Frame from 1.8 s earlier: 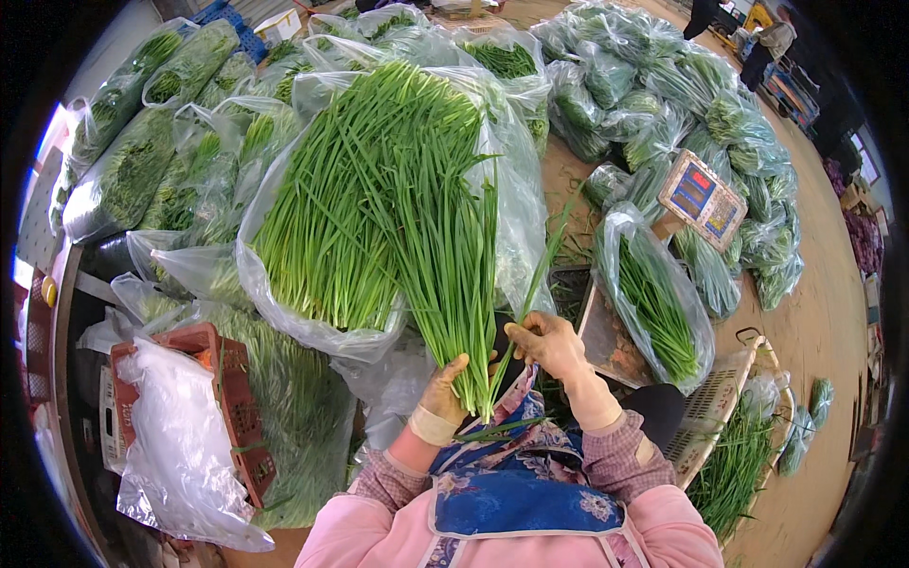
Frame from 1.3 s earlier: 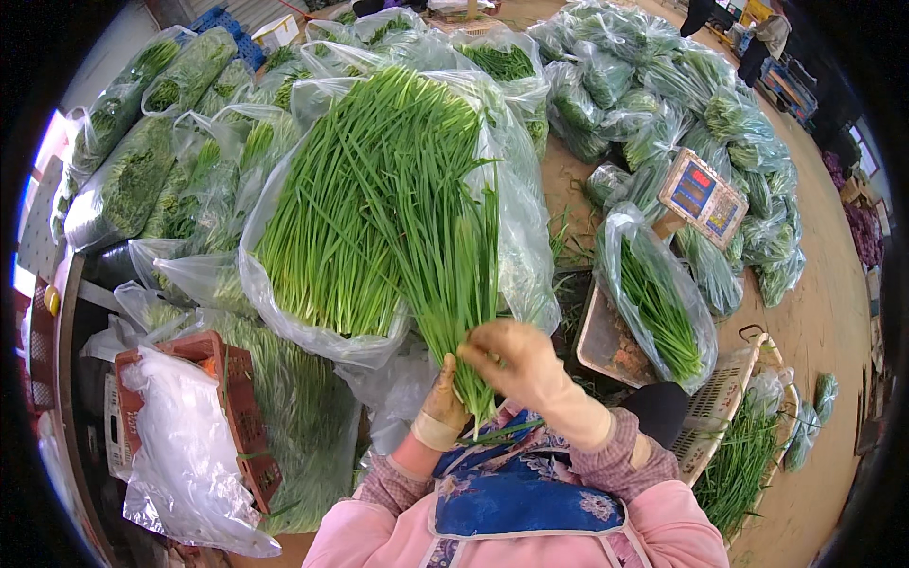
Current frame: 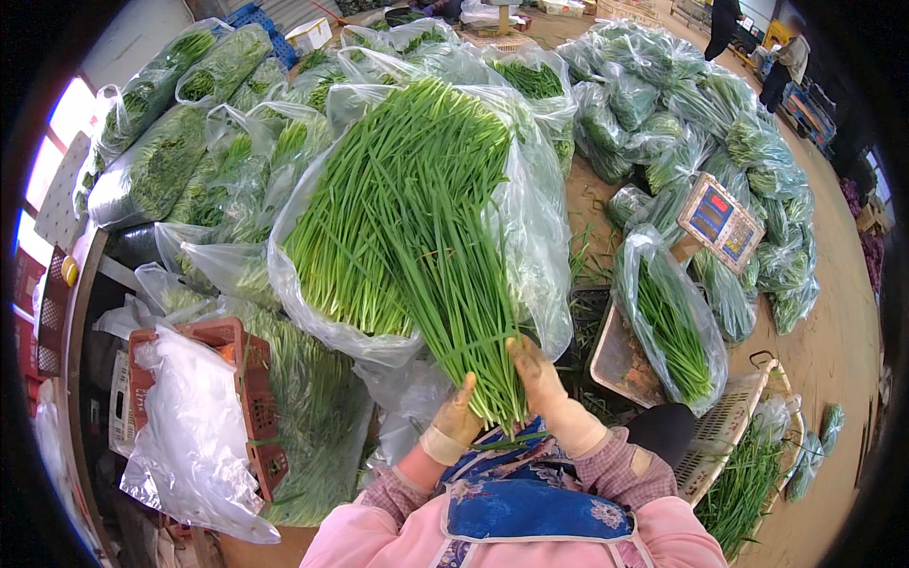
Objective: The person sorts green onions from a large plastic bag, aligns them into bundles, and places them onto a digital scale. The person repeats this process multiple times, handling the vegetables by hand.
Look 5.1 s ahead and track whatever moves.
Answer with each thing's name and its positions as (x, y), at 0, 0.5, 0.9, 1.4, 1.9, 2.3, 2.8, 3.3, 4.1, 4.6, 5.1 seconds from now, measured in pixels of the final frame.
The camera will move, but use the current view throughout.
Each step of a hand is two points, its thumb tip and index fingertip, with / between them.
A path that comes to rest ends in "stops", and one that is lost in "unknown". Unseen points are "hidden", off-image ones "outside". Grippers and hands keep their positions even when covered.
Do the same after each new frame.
bunch of green onions: (463, 305) (458, 311) (448, 310) (463, 321) (480, 332) (483, 333) (477, 330) (475, 330) (478, 328) (485, 325) (456, 324)
left hand: (469, 372)/(491, 357) (497, 396)/(500, 378) (494, 404)/(496, 394) (484, 383)/(508, 379) (480, 383)/(507, 368) (480, 384)/(499, 373) (473, 377)/(514, 366) (487, 379)/(511, 366) (500, 371)/(517, 362) (501, 372)/(519, 358) (498, 385)/(512, 372)
right hand: (502, 357)/(503, 335) (495, 333)/(511, 333) (476, 241)/(483, 230) (575, 428)/(578, 413) (518, 351)/(513, 336) (528, 353)/(524, 338) (530, 357)/(541, 332) (515, 380)/(523, 375) (517, 377)/(516, 359) (550, 398)/(546, 396) (513, 367)/(522, 349)

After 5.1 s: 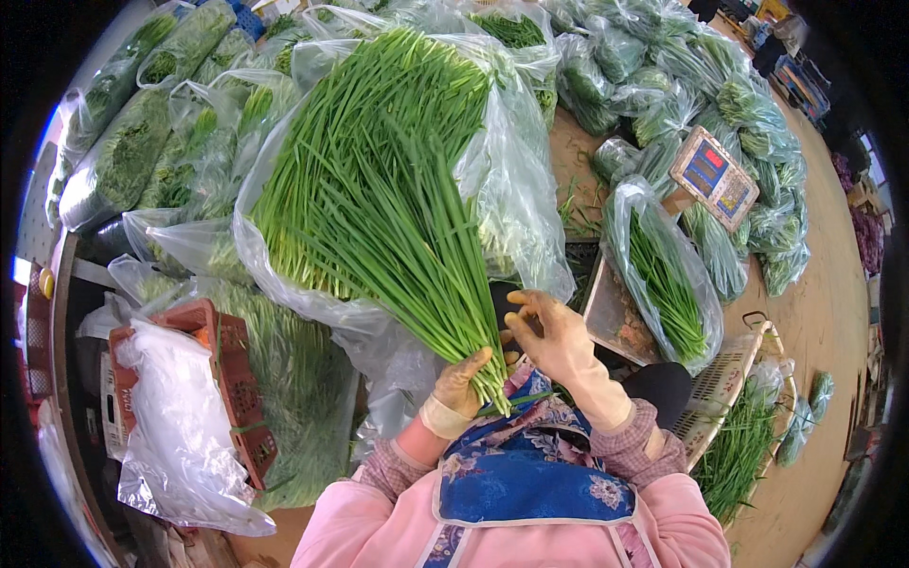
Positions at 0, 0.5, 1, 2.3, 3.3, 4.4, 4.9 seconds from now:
bunch of green onions: (438, 284) (441, 281) (444, 265) (630, 273) (674, 318) (725, 333) (709, 331)
left hand: (487, 349)/(500, 333) (479, 352)/(503, 339) (501, 357)/(494, 334) (581, 339)/(576, 337) (624, 307)/(628, 321) (591, 393)/(592, 376) (685, 308)/(682, 290)
right hand: (502, 328)/(511, 308) (487, 369)/(491, 361) (528, 357)/(527, 322) (611, 331)/(603, 318) (666, 335)/(654, 322) (706, 395)/(691, 358) (693, 402)/(673, 372)

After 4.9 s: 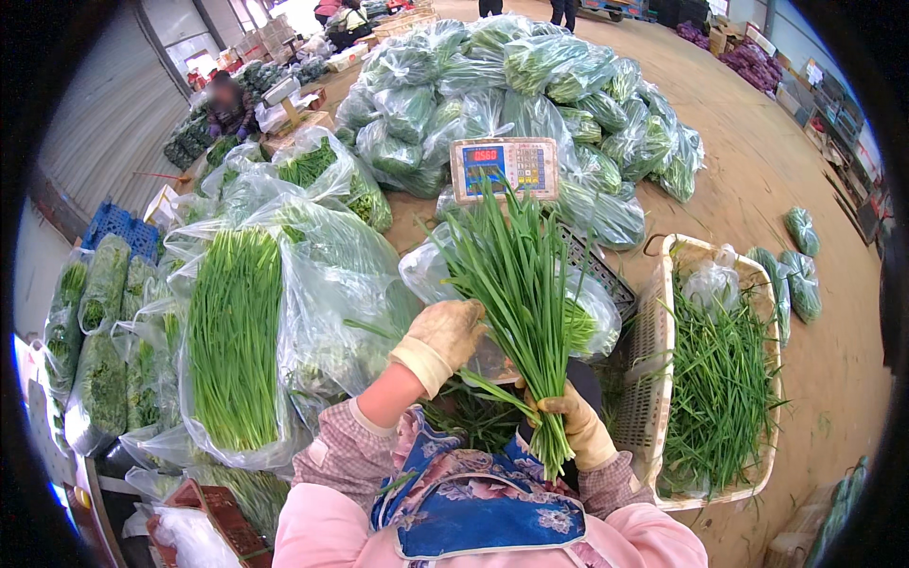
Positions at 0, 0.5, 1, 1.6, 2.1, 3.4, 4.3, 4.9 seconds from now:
bunch of green onions: (531, 327) (528, 320) (516, 332) (674, 273) (464, 198) (539, 280) hidden hidden
small clear plastic bag of green onions: (504, 298) (504, 298) (504, 298) (512, 294) (508, 310) (504, 279) stops
left hand: (481, 328)/(476, 312) (430, 304)/(429, 297) (424, 310)/(420, 306) (389, 288)/(375, 266) (434, 267)/(429, 253) (365, 389)/(348, 362) (261, 442)/(245, 449) (293, 430)/(255, 430)
right hand: (549, 404)/(523, 384) (551, 398)/(526, 377) (542, 416)/(521, 389) (675, 302)/(655, 293) (500, 281)/(504, 243) (512, 304)/(505, 292) (432, 408)/(420, 383) (387, 425)/(374, 402)

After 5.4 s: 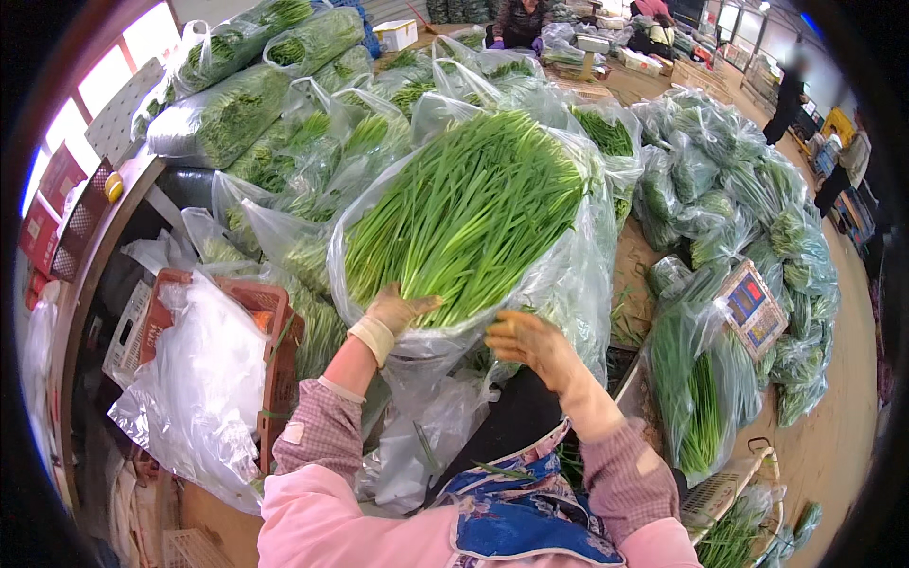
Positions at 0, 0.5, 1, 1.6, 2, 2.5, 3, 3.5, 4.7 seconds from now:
bunch of green onions: (433, 248) (486, 254) (522, 256) (559, 245) (550, 251) (724, 207) (510, 307) (498, 331) (493, 339)
left hand: (439, 304)/(398, 284) (424, 297)/(415, 293) (500, 324)/(496, 313) (488, 283)/(495, 290) (579, 336)/(556, 323) (478, 267)/(493, 269) (524, 367)/(544, 353) (490, 389)/(514, 376) (490, 381)/(514, 377)
right hand: (512, 329)/(500, 320) (499, 307)/(494, 309) (532, 304)/(530, 308) (569, 292)/(569, 295) (552, 304)/(549, 296) (721, 257)/(722, 238) (546, 396)/(546, 347) (541, 394)/(551, 354) (586, 410)/(588, 399)

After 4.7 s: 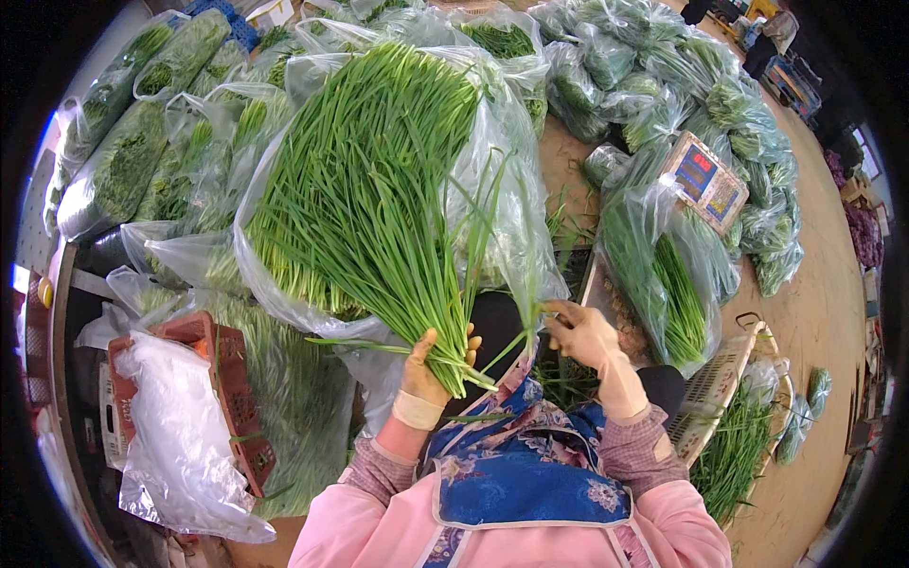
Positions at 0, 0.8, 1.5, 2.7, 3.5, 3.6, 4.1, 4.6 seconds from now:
bunch of green onions: (419, 284) (418, 287) (420, 287) (422, 286) (409, 286) (419, 284) (424, 280) (408, 262)
left hand: (429, 330)/(456, 317) (435, 334)/(456, 319) (438, 337)/(455, 321) (443, 329)/(454, 317) (432, 333)/(443, 315) (450, 343)/(453, 318) (420, 335)/(445, 321) (478, 353)/(478, 330)
right hand: (545, 330)/(545, 317) (472, 325)/(469, 314) (474, 310)/(475, 298) (563, 389)/(543, 379) (552, 407)/(546, 374) (520, 368)/(518, 329) (495, 316)/(498, 296) (493, 353)/(505, 295)

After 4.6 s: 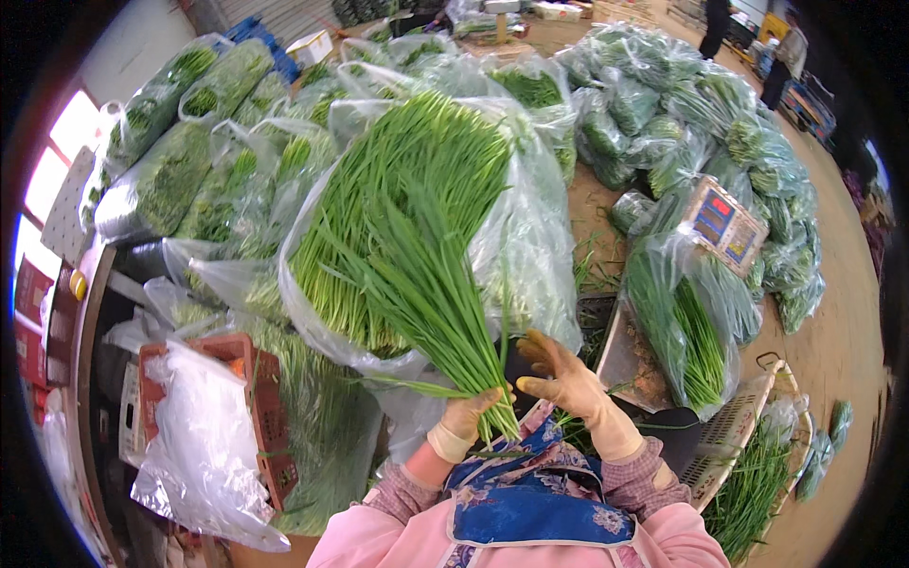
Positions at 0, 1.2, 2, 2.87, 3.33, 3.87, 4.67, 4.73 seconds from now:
bunch of green onions: (440, 305) (669, 315) hidden hidden hidden hidden hidden hidden
small clear plastic bag of green onions: (687, 321) (682, 312) (717, 342) (646, 336) (668, 338) (662, 329) stops
left hand: (502, 391)/(503, 370) (647, 240)/(666, 228) (673, 307)/(671, 295) (584, 264)/(604, 233) (613, 284)/(617, 283) (560, 257)/(560, 232) (441, 394)/(429, 365) (426, 386)/(420, 365)
right hand: (515, 392)/(528, 339) (687, 359)/(706, 334) (798, 374)/(800, 377) (668, 400)/(686, 369) (717, 387)/(737, 346) (772, 346)/(759, 345) (450, 379)/(444, 359) (449, 374)/(444, 355)

